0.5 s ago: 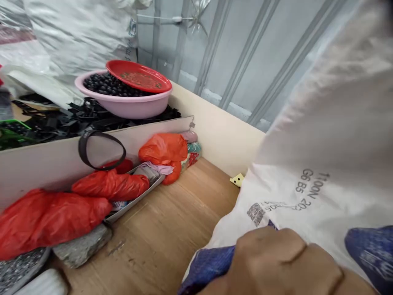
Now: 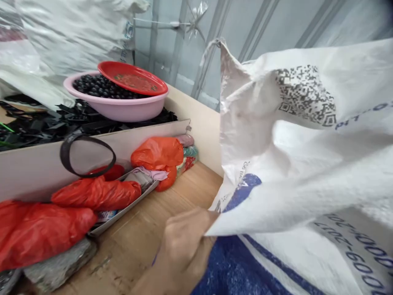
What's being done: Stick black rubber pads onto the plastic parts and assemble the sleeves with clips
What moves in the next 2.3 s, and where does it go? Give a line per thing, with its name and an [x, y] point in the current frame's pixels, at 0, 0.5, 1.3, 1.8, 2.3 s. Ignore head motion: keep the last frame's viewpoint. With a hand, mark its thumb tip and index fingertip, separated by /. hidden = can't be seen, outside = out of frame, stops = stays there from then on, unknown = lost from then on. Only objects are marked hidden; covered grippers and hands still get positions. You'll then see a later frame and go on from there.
white woven sack with blue PP print: [301, 180] [205, 188] [203, 162] [201, 167] [201, 167]
left hand: [219, 230]/[226, 252] [177, 179]/[177, 173] [215, 203]/[211, 202] unknown

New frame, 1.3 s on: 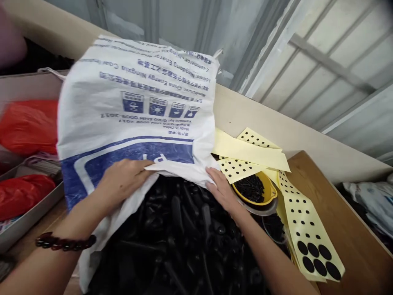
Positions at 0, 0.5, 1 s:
pile of black plastic handles: [178, 242] [167, 255] outside
right hand: [206, 183]/[205, 170] [259, 254]/[249, 219] [219, 281]/[218, 250]

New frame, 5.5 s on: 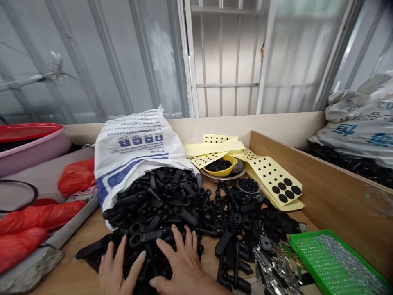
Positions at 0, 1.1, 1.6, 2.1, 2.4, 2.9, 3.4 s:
pile of black plastic handles: [154, 217] [152, 221] [149, 215] [153, 208] [151, 220] stops
right hand: [151, 290]/[158, 242] [143, 268]/[152, 230] [206, 192]/[209, 184] [184, 200]/[190, 190] [193, 199]/[195, 187] [232, 199]/[226, 195] [225, 207]/[222, 202]

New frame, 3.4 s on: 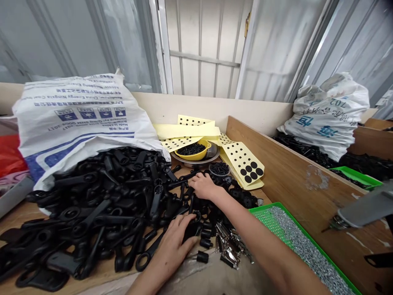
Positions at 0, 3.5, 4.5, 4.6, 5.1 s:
yellow bowl of black pins: [192, 150] [196, 146] [195, 162] [197, 163] [203, 165]
pile of small black plastic parts: [209, 205] [221, 197] [221, 197] [221, 197] [226, 200]
left hand: [188, 237]/[195, 217] [179, 198]/[183, 186] [213, 241]/[223, 223] [213, 238]/[223, 221] [226, 220]/[234, 215]
right hand: [193, 191]/[191, 187] [209, 144]/[207, 146] [224, 166]/[229, 172] [225, 167]/[231, 172] [232, 169]/[237, 175]

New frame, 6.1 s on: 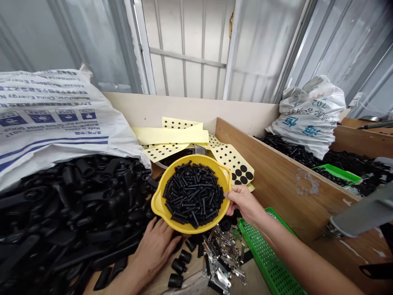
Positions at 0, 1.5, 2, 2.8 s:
yellow bowl of black pins: [192, 194] [137, 199] [129, 205] [142, 208]
pile of small black plastic parts: [206, 234] [212, 206] [210, 204] [212, 210]
left hand: [178, 238]/[181, 231] [128, 223]/[129, 209] [120, 229]/[121, 220] [128, 227]/[133, 219]
right hand: [224, 196]/[227, 202] [196, 248]/[197, 233] [186, 232]/[183, 230] [170, 236]/[164, 229]

